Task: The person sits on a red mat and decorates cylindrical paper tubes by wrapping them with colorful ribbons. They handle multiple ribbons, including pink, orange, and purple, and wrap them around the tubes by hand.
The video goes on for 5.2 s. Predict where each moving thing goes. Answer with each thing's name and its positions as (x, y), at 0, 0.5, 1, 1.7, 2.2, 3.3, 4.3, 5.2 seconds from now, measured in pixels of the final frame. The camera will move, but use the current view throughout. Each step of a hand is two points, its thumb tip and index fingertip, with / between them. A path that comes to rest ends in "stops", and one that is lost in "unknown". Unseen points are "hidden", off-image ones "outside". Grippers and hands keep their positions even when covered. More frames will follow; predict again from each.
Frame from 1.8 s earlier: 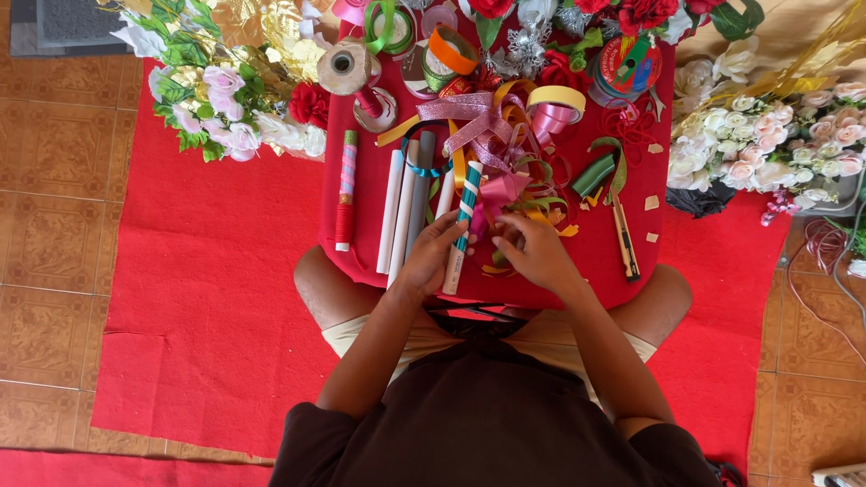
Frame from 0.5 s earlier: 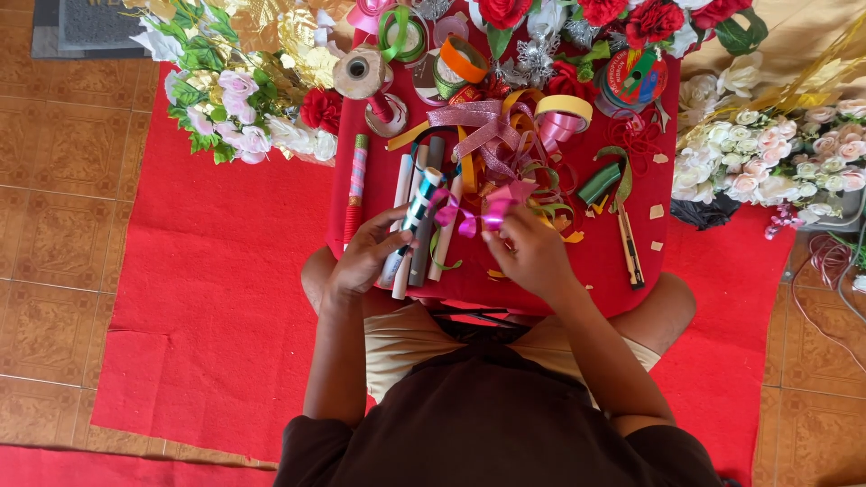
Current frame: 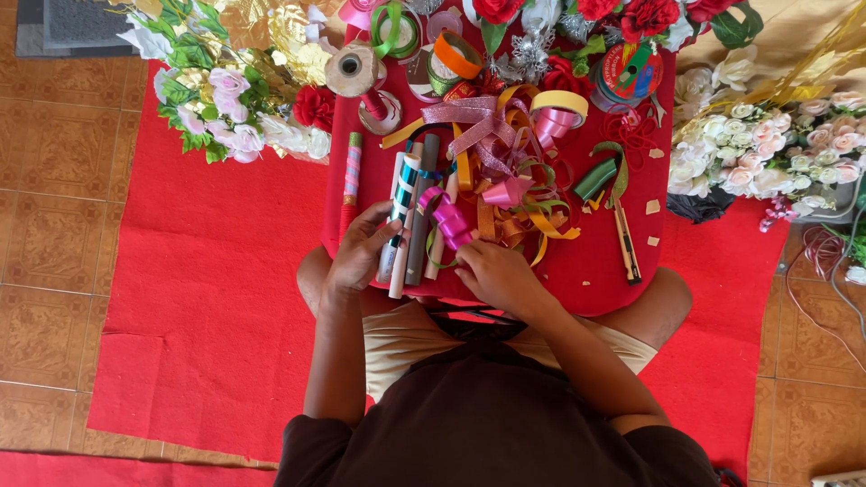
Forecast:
white tube with teal spiral stripe: (399, 216) (402, 219) (403, 220) (409, 221) (426, 222) (425, 222) (422, 226) (478, 240)
yellow-orange ribbon strip: (544, 230) (544, 230) (544, 230) (544, 230) (544, 230) (544, 230) (543, 202) (514, 257)
curly shiny magenta ribbon: (448, 219) (449, 220) (459, 209) (482, 201) stops
wide pink ribbon piece: (506, 192) (506, 193) (546, 199) (557, 183) (567, 181) stops
glittery pink ribbon piece: hidden hidden hidden (518, 204) (518, 204) (562, 179) stops
left hand: (397, 225)/(398, 206) (402, 224)/(402, 206) (401, 229)/(403, 208) (408, 229)/(411, 208) (426, 229)/(428, 208) (425, 229)/(427, 209) (422, 234)/(425, 213) (475, 245)/(496, 223)
right hand: (460, 275)/(461, 262) (499, 232)/(504, 218) (568, 203)/(565, 198) (570, 200)/(580, 175) (503, 235)/(513, 208) (564, 199)/(580, 176) (561, 223)/(564, 211) (516, 280)/(528, 283)

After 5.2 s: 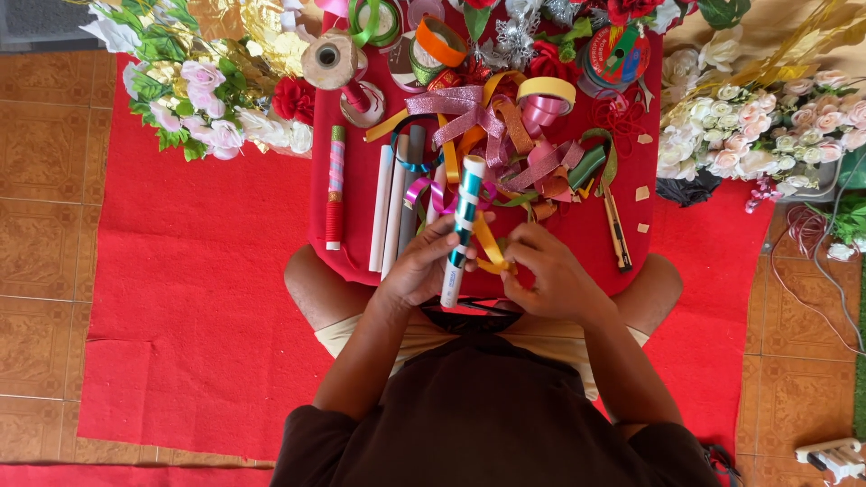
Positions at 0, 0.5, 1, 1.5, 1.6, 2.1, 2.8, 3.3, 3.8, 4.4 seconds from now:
white tube with teal spiral stripe: (461, 231) (386, 198) (371, 192) (474, 260) (480, 252) (408, 205) (392, 205) (408, 219) (475, 251) (496, 270)
yellow-orange ribbon strip: (491, 250) (491, 237) (541, 237) (539, 253) (524, 269) (505, 252) (544, 226) (583, 255) (522, 264) (526, 265)
left hand: (458, 237)/(479, 213) (380, 206)/(393, 181) (366, 196)/(377, 172) (465, 266)/(492, 246) (475, 252)/(499, 241) (401, 216)/(418, 198) (386, 208)/(397, 197) (407, 234)/(408, 210) (489, 258)/(482, 230) (508, 288)/(489, 255)
right hand: (502, 270)/(513, 273) (541, 269)/(548, 264) (619, 256)/(624, 252) (548, 267)/(553, 268) (526, 291)/(530, 291) (547, 284)/(547, 272) (633, 255)/(645, 244) (656, 238)/(667, 227) (533, 242)/(542, 239) (531, 224)/(543, 224)

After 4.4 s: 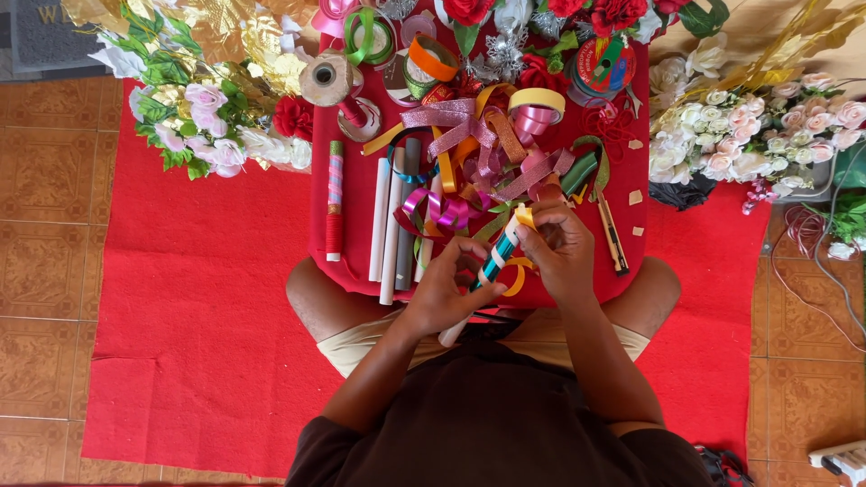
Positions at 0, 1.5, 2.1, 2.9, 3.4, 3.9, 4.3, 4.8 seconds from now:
white tube with teal spiral stripe: (487, 273) (463, 275) (459, 274) (431, 275) stops
yellow-orange ribbon strip: (517, 268) (497, 275) (492, 275) (491, 283) stops
left hand: (499, 291)/(481, 259) (480, 251)/(483, 225) (473, 242)/(477, 228) (481, 255)/(472, 239) (484, 256)/(476, 240) stops
right hand: (520, 228)/(533, 227) (492, 247)/(501, 243) (486, 246)/(493, 242) (489, 259)/(497, 234) (489, 255)/(489, 242) (489, 250)/(489, 242) (491, 245)/(496, 228) (485, 233)/(498, 221)

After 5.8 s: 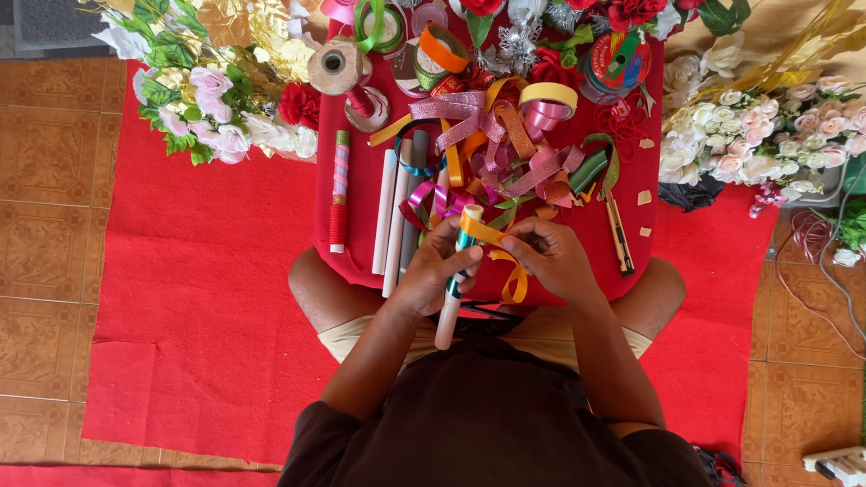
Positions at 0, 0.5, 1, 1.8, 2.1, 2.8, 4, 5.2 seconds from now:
left hand: (478, 250)/(479, 223) (473, 241)/(479, 227) (488, 252)/(482, 223) (497, 247)/(489, 212) (493, 245)/(491, 214) (500, 262)/(503, 225) (487, 245)/(489, 222) (490, 247)/(494, 225)
right hand: (505, 241)/(504, 244) (504, 244)/(507, 244) (503, 243)/(506, 240) (507, 248)/(506, 232) (504, 248)/(506, 248) (508, 248)/(514, 218) (507, 235)/(506, 236) (503, 230)/(509, 215)

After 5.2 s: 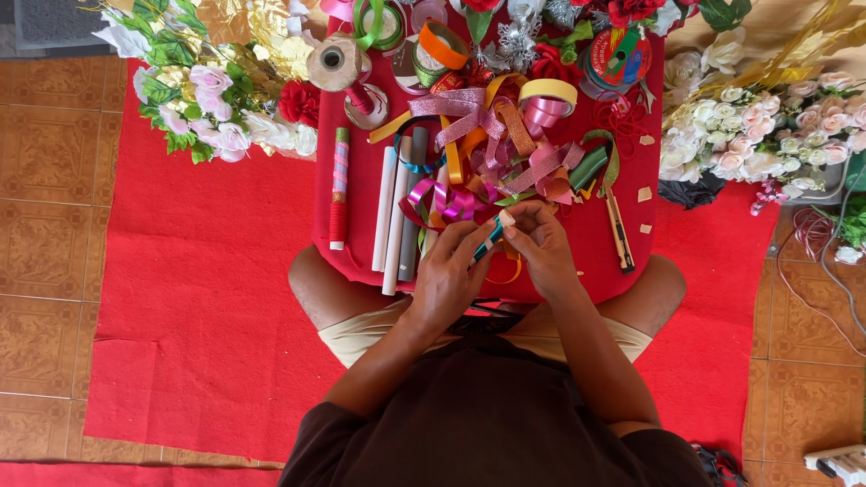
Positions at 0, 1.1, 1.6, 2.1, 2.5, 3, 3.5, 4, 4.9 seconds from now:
yellow-orange ribbon strip: (510, 261) (511, 262) (512, 262) (513, 262) (500, 251) stops
left hand: (490, 246)/(494, 224) (489, 247)/(498, 225) (490, 246)/(501, 232) (486, 245)/(501, 237) (482, 241)/(480, 213) (470, 238)/(461, 202) (466, 241)/(467, 203) (470, 246)/(465, 202) (473, 248)/(477, 224)
right hand: (503, 229)/(509, 213) (507, 229)/(513, 211) (509, 230)/(507, 211) (509, 224)/(507, 213) (501, 245)/(499, 230) (506, 239)/(502, 239) (506, 242)/(503, 239) (505, 254)/(504, 246) (502, 252)/(503, 248)

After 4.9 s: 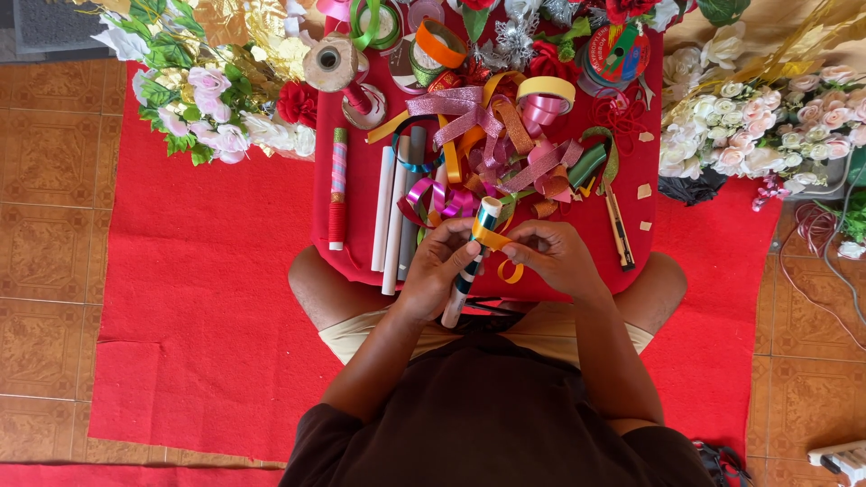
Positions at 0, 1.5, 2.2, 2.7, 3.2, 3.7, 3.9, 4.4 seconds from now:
white tube with teal spiral stripe: (470, 261) (483, 249) (483, 241) (485, 235) (478, 228) stops
yellow-orange ribbon strip: (499, 243) (495, 236) (493, 237) (491, 235) (489, 231) stops
left hand: (474, 246)/(477, 223) (487, 245)/(487, 218) (484, 251)/(483, 224) (482, 244)/(485, 225) (478, 243)/(476, 217) (475, 236)/(473, 204) stops

